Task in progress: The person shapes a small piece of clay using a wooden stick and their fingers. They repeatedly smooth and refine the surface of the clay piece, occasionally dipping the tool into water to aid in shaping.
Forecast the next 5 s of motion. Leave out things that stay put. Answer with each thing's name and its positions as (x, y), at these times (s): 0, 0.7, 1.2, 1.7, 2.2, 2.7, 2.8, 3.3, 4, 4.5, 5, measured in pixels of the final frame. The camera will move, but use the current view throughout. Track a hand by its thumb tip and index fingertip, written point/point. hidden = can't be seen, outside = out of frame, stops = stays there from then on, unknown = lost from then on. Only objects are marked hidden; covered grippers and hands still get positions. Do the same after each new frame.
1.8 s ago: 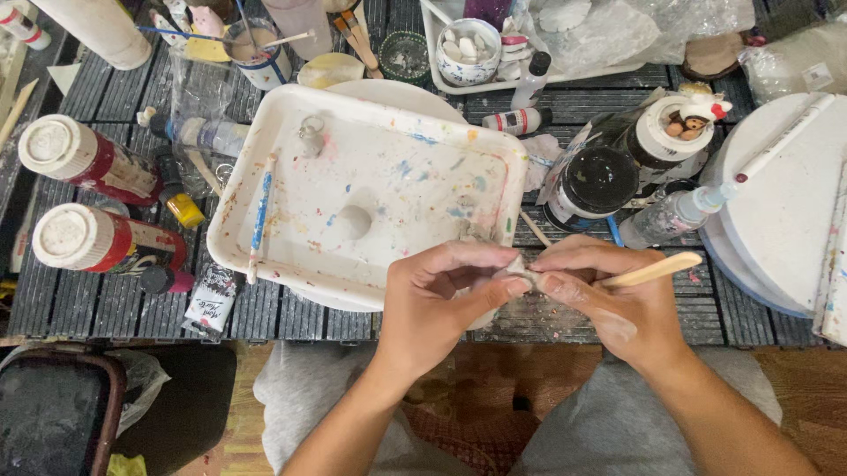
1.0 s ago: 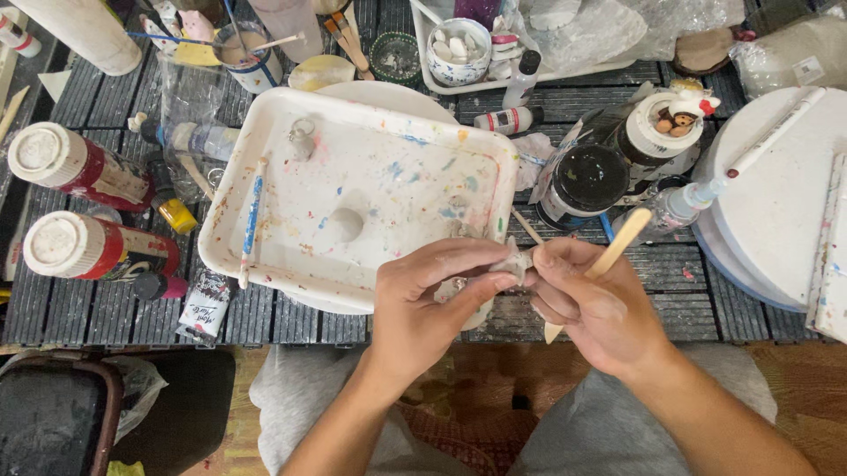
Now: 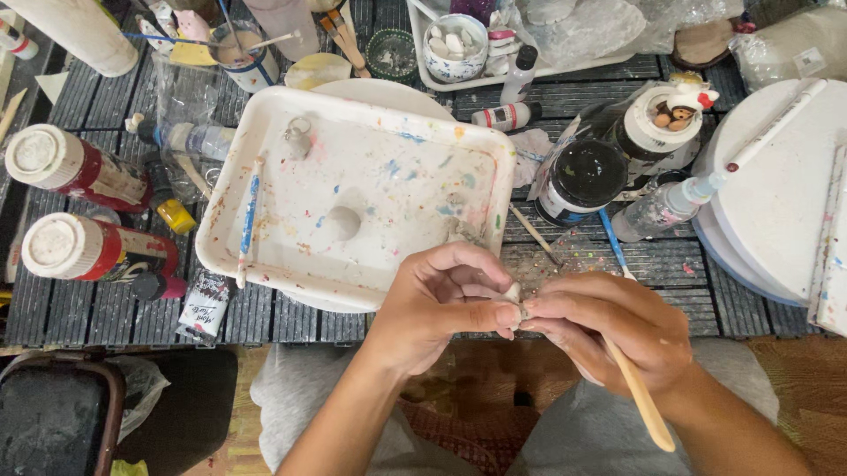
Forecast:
small grey clay piece: (516, 303) (518, 306) (516, 317) (516, 311) (516, 315) (525, 323) (526, 330) (526, 342) (524, 325) (523, 307) (533, 300)
wooden sculpting stick: (625, 366) (639, 363) (619, 378) (614, 365) (634, 357) (638, 322) (639, 333) (647, 352) (648, 350) (636, 333) (631, 319)
left hand: (504, 311)/(499, 281) (501, 310)/(510, 268) (505, 316)/(516, 276) (504, 307)/(516, 268) (510, 321)/(515, 266) (515, 339)/(504, 312) (517, 344)/(505, 321) (521, 360)/(506, 330) (511, 326)/(509, 308) (510, 312)/(504, 284) (521, 314)/(521, 284)
right hand: (530, 326)/(542, 298) (536, 329)/(547, 301) (527, 339)/(539, 320) (531, 332)/(540, 308) (535, 330)/(544, 309) (545, 342)/(543, 316) (544, 342)/(545, 321) (546, 351)/(550, 329) (541, 341)/(546, 315) (534, 321)/(539, 291) (545, 317)/(547, 283)

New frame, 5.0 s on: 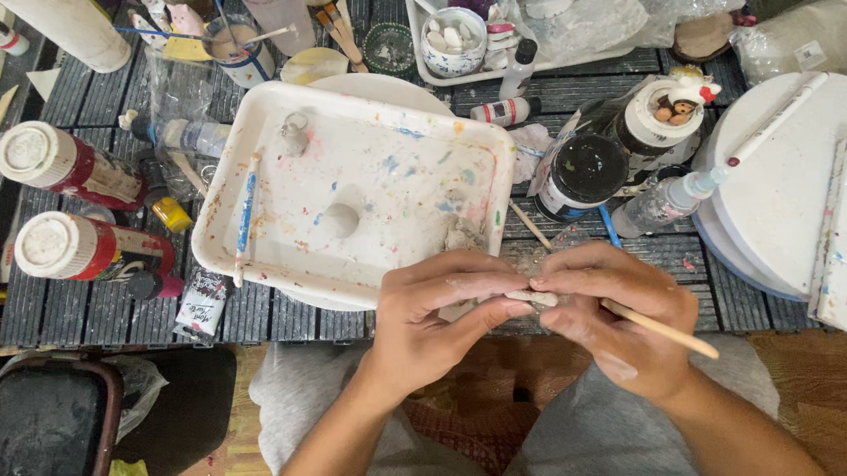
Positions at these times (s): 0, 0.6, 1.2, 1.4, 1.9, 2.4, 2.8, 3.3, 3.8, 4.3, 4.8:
small grey clay piece: (533, 297) (540, 274) (540, 287) (544, 291) (545, 288) (543, 288) (546, 281) (538, 277) (529, 277) (529, 275) (524, 272)
wooden sculpting stick: (633, 316) (635, 283) (609, 288) (613, 298) (621, 316) (617, 319) (618, 322) (633, 293) (626, 293) (626, 299) (627, 288)
left hand: (522, 311)/(522, 281) (522, 314)/(521, 268) (525, 309)/(525, 289) (526, 313)/(525, 294) (516, 303)/(516, 278) (509, 285)/(518, 282) (516, 286)/(520, 275) (517, 287)/(521, 276) (514, 280)/(515, 273) (516, 284)/(517, 276) (511, 291)/(517, 256)
right hand: (546, 315)/(547, 280) (558, 289)/(546, 271) (548, 303)/(535, 298) (549, 310)/(538, 306) (547, 303)/(543, 280) (541, 298)/(542, 273) (539, 291)/(545, 263) (544, 305)/(553, 259) (548, 290)/(550, 268) (547, 291)/(549, 269) (551, 286)/(545, 259)

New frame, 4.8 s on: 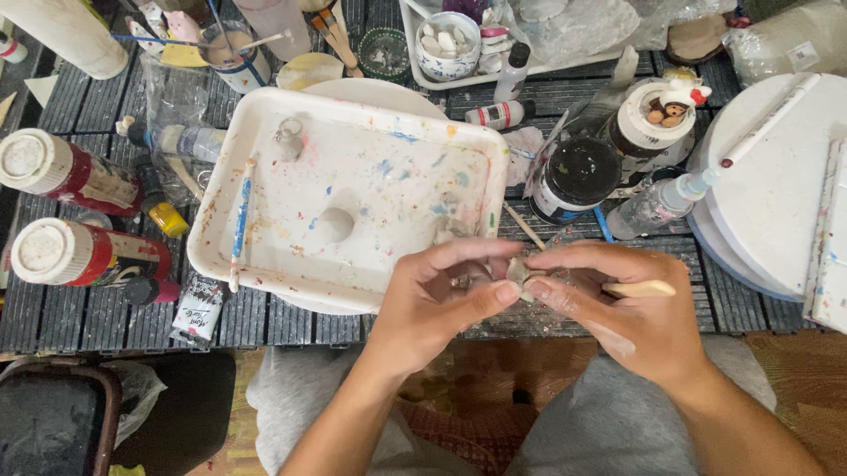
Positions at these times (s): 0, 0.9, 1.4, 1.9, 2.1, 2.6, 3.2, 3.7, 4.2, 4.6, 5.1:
small grey clay piece: (519, 275) (522, 278) (521, 284) (522, 324) (521, 333) (513, 316) (526, 310) (523, 310) (520, 307) (514, 299) (518, 306)
wooden sculpting stick: (622, 290) (628, 301) (642, 304) (646, 325) (637, 337) (609, 303) (633, 293) (608, 287) (596, 280) (617, 298) (615, 290)
left hand: (506, 294)/(512, 259) (504, 289)/(509, 272) (502, 286)/(512, 267) (516, 342)/(520, 291) (516, 350)/(521, 295) (514, 337)/(509, 280) (523, 330)/(510, 304) (520, 333)/(511, 289) (503, 302)/(509, 271) (496, 303)/(501, 272) (497, 306)/(509, 275)
right hand: (547, 288)/(540, 261) (539, 296)/(538, 272) (546, 298)/(541, 272) (550, 346)/(543, 317) (548, 357)/(542, 329) (538, 335)/(532, 313) (552, 319)/(543, 294) (554, 303)/(539, 302) (556, 283)/(534, 291) (543, 304)/(531, 282) (546, 309)/(535, 295)

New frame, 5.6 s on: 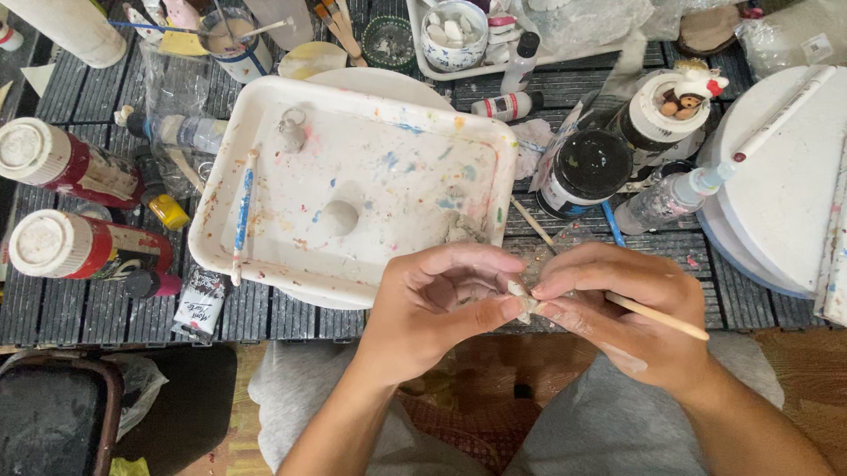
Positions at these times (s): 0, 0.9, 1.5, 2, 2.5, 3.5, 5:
small grey clay piece: (523, 300) (418, 205) (348, 193) (356, 190) (392, 190) (429, 209) (493, 264)
wooden sculpting stick: (631, 305) (590, 22) outside outside (513, 141) (571, 184) (634, 275)
left hand: (509, 309)/(515, 266) (408, 214)/(408, 190) (339, 202)/(338, 178) (344, 199)/(346, 175) (393, 213)/(382, 184) (431, 233)/(420, 204) (484, 278)/(480, 253)
right hand: (546, 307)/(543, 286) outside/(518, 68) outside outside (527, 120)/(500, 150) (565, 174)/(549, 187) (663, 272)/(638, 269)

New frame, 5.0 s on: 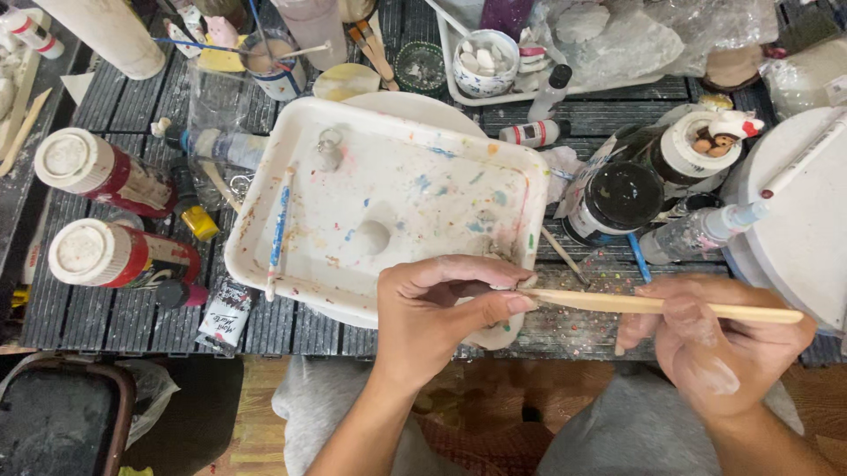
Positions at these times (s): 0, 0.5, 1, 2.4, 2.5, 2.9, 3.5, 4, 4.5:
small grey clay piece: (521, 290) (521, 295) (535, 328) (553, 378) (554, 380) (553, 389) (556, 389) (544, 387) (552, 362)
wooden sculpting stick: (659, 305) (660, 290) (652, 308) (660, 364) (668, 365) (683, 399) (679, 413) (665, 416) (672, 376)
left hand: (512, 302)/(508, 278) (517, 315)/(513, 287) (531, 341)/(524, 326) (539, 385)/(533, 348) (540, 386)/(530, 353) (543, 396)/(530, 364) (545, 395)/(538, 370) (537, 396)/(531, 363) (544, 370)/(548, 318)
right hand: (689, 304)/(662, 299) (701, 284)/(653, 290) (686, 290)/(650, 297) (581, 392)/(579, 365) (586, 390)/(584, 366) (585, 409)/(585, 383) (585, 410)/(585, 375) (578, 413)/(572, 385) (581, 381)/(576, 348)

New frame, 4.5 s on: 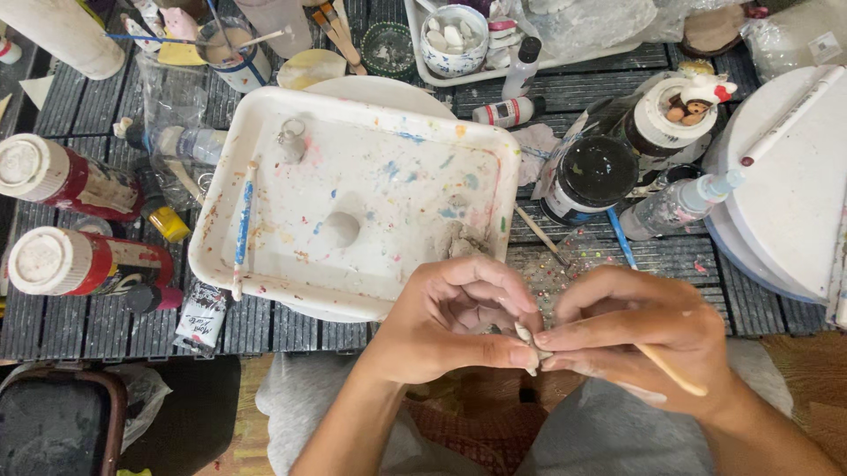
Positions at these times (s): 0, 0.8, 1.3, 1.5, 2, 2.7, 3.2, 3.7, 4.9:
small grey clay piece: (531, 346) (532, 321) (524, 334) (527, 319) (544, 299) (546, 311) (545, 311) (549, 297) (545, 289)
wooden sculpting stick: (651, 354) (646, 342) (634, 357) (632, 337) (662, 354) (664, 340) (662, 307) (672, 295) (650, 306)
left hand: (522, 355)/(524, 302) (521, 335)/(519, 294) (518, 341)/(520, 298) (517, 325)/(523, 288) (520, 298)/(522, 280) (529, 311)/(532, 291) (521, 312)/(515, 287) (525, 313)/(526, 273) (535, 306)/(536, 282)
right hand: (561, 364)/(554, 331) (558, 339)/(556, 309) (549, 351)/(546, 322) (549, 334)/(548, 302) (553, 324)/(572, 294) (560, 327)/(573, 303) (569, 317)/(572, 280) (581, 304)/(586, 264) (565, 305)/(563, 278)

